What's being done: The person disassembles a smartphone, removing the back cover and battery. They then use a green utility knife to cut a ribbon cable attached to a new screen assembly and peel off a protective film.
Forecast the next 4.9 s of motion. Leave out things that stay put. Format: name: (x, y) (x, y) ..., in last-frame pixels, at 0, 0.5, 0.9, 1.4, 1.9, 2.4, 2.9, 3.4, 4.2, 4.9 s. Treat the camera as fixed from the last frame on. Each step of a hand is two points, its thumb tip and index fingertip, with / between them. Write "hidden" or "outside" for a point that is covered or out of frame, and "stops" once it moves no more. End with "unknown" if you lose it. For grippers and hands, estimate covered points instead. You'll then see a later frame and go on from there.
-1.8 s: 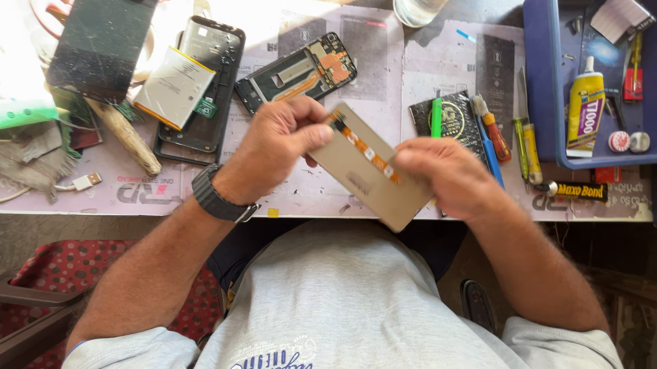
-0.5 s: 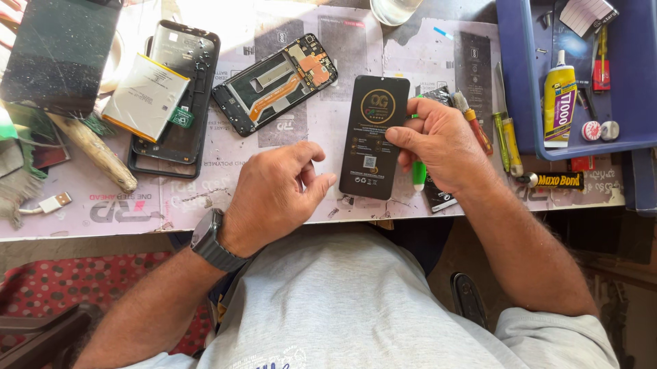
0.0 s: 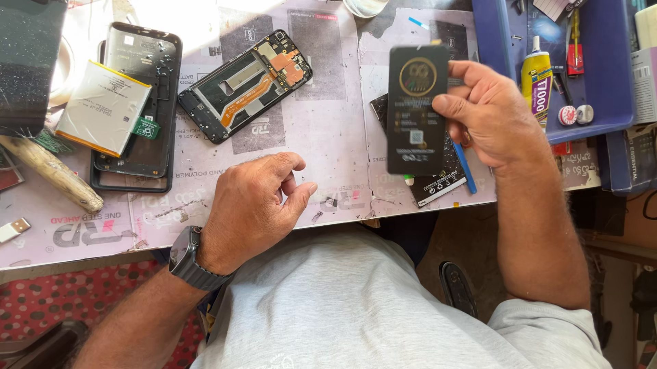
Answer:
new screen assembly with printed protective film: (417, 110) (411, 122) (399, 131) stops
phone midframe with circuit board: (245, 86) (245, 86) (245, 86) (245, 86) (257, 78) (281, 106) (322, 160) (318, 158) (342, 177) (309, 141)
left hand: (311, 189)/(301, 170) (234, 138)/(215, 113) (241, 130)/(210, 59) (248, 124)/(224, 53) (246, 121)/(224, 54) (268, 139)/(243, 78) (307, 192)/(294, 125) (304, 196)/(298, 128) (311, 209)/(325, 143) (266, 156)/(259, 96)
right hand: (437, 98)/(433, 72) (439, 108)/(447, 79) (434, 128)/(446, 98) (377, 203)/(379, 176) (373, 208)/(374, 182) (373, 201)/(376, 171) (359, 131)/(362, 100) (356, 134)/(366, 113) (381, 137)/(382, 132) (334, 102)/(321, 89)

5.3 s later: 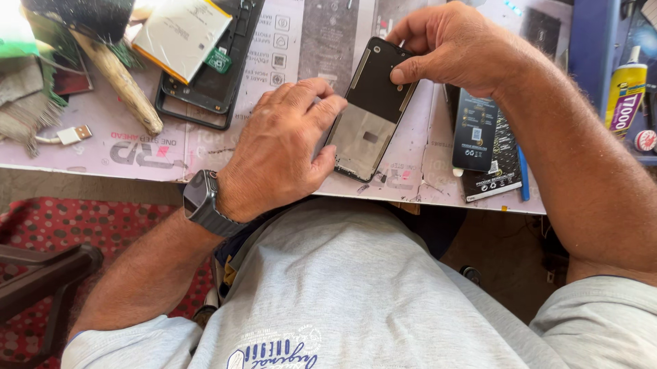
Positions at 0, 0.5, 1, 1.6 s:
phone midframe with circuit board: (372, 110) (367, 97) (363, 99) (360, 77)
left hand: (330, 149)/(338, 97) (333, 164)/(336, 122) (331, 167)/(332, 126) (409, 194)/(404, 159)
right hand: (395, 77)/(386, 54) (388, 62)/(396, 39) (394, 56)/(402, 41) (433, 260)/(436, 249)

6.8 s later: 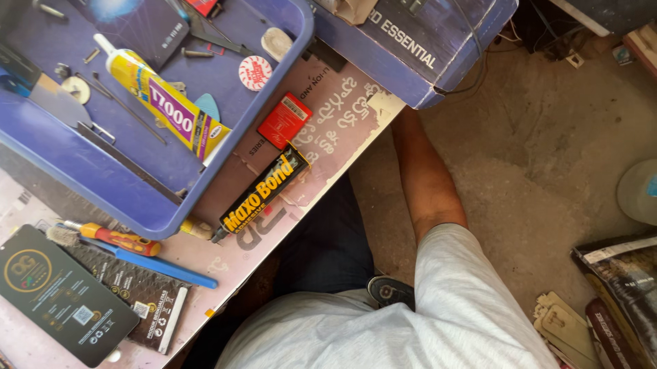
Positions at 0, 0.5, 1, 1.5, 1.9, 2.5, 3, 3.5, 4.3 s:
bunch of red and yellow rubber bands: hidden hidden (389, 171) (114, 305) (145, 202) (132, 192) stops
right hand: (375, 45)/(376, 34) (381, 63)/(379, 52) (407, 192)/(412, 158) (109, 304)/(112, 289) (130, 206)/(140, 184) (100, 200)/(89, 185) (156, 325)/(125, 282) (160, 263)/(154, 252) (193, 87)/(173, 0)

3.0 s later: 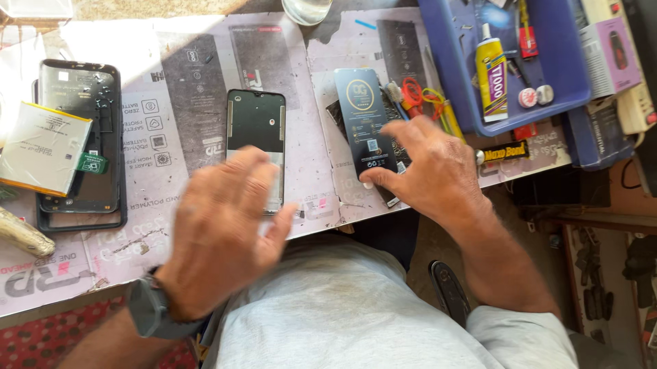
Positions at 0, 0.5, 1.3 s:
left hand: (294, 207)/(271, 165) (249, 176)/(220, 149) (260, 169)/(236, 136)
right hand: (365, 179)/(386, 133) (475, 136)/(482, 127) (489, 74)/(520, 41)

